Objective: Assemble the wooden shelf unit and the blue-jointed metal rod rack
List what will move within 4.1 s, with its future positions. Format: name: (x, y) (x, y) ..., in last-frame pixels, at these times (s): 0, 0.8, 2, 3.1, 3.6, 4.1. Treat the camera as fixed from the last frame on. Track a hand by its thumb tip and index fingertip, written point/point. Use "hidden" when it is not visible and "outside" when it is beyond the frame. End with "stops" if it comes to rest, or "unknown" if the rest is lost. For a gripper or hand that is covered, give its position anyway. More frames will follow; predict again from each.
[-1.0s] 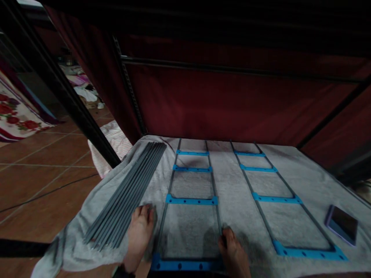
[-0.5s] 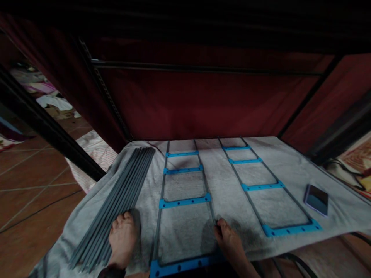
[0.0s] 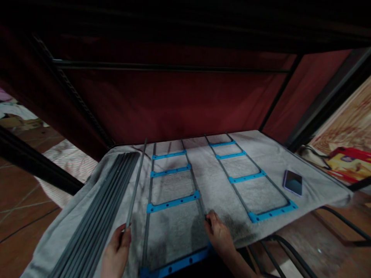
gray metal rod: (137, 184) (222, 182) (208, 128) (186, 113) (185, 111) (186, 105)
left hand: (132, 229)/(130, 227) (169, 223)/(169, 219) (151, 217)/(147, 213) (150, 218)/(149, 216) (150, 222)/(148, 217) (119, 224)/(115, 220)
right hand: (207, 222)/(205, 221) (218, 190)/(215, 195) (199, 161)/(203, 168) (183, 146)/(187, 152) (183, 147)/(187, 152) (184, 152)/(185, 154)

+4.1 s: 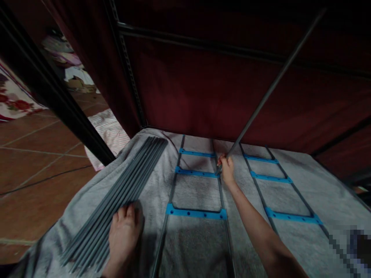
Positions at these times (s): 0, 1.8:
left hand: (138, 213)/(135, 207) (163, 254)/(164, 244)
right hand: (222, 158)/(221, 160) (277, 207)/(273, 218)

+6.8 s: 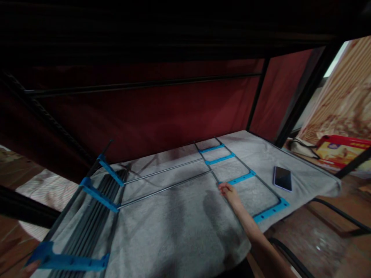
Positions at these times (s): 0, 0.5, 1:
right hand: (222, 189)/(220, 187) (259, 181)/(258, 177) unknown

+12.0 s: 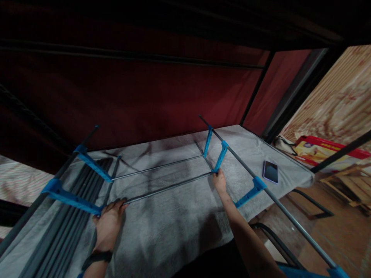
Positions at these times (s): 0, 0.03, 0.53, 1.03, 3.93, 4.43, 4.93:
ladder-shaped rack side with blue joints: (230, 174) (230, 174) (229, 173) (228, 172) (239, 188) stops
gray metal rod: (165, 188) (165, 188) (165, 188) (166, 190) (168, 213) stops
right hand: (216, 175)/(215, 172) (216, 175)/(215, 172) (215, 174)/(216, 171) (214, 177)/(217, 170) (205, 221)/(201, 207) (206, 221)/(201, 208) (208, 220)/(201, 210)

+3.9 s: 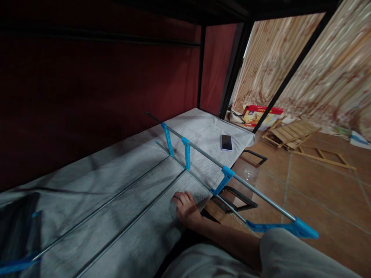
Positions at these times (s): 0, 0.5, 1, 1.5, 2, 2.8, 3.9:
gray metal rod: hidden hidden (77, 155) (122, 219) (113, 221) (120, 203) (89, 210)
right hand: (177, 210)/(171, 200) (179, 209)/(171, 201) (180, 207)/(171, 203) (159, 186)/(157, 180) (158, 170)/(158, 170) (163, 167)/(162, 167) (155, 155)/(155, 154)

